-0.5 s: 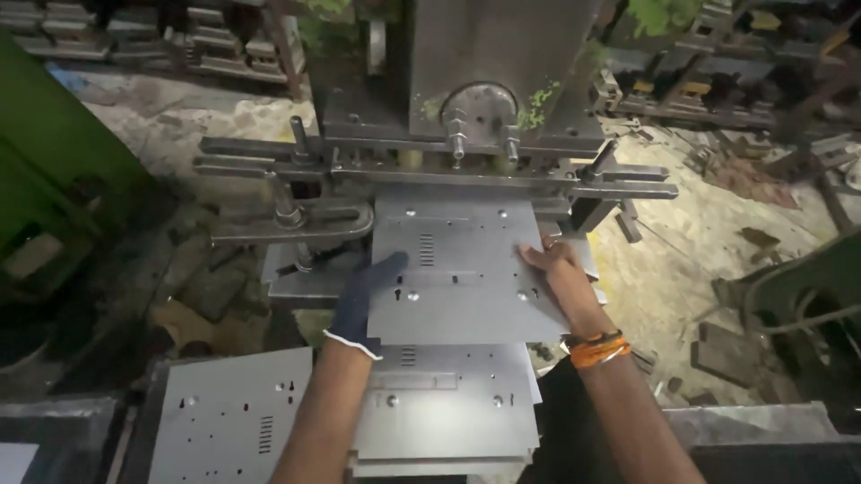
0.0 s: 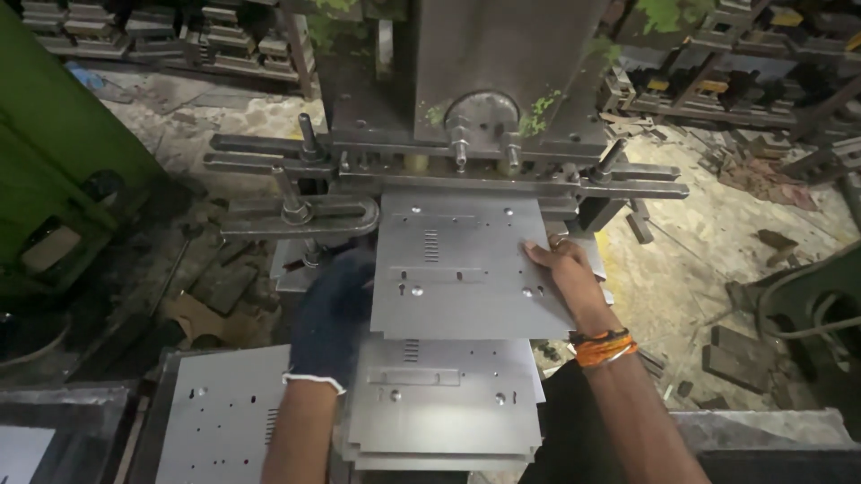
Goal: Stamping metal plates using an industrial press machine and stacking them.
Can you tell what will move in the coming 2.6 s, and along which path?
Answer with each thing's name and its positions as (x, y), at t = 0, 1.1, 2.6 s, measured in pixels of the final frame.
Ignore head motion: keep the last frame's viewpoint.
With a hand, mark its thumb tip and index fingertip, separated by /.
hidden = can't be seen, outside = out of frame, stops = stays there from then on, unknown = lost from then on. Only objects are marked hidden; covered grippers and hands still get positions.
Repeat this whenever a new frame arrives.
perforated metal plate with notched corners: (465, 266) (428, 367) (428, 367)
perforated metal plate: (229, 419) (239, 434) (461, 267)
left hand: (342, 266)/(356, 252) (181, 451)/(159, 468) (395, 250)/(398, 241)
right hand: (529, 244)/(525, 251) (271, 471)/(303, 426) (528, 249)/(537, 267)

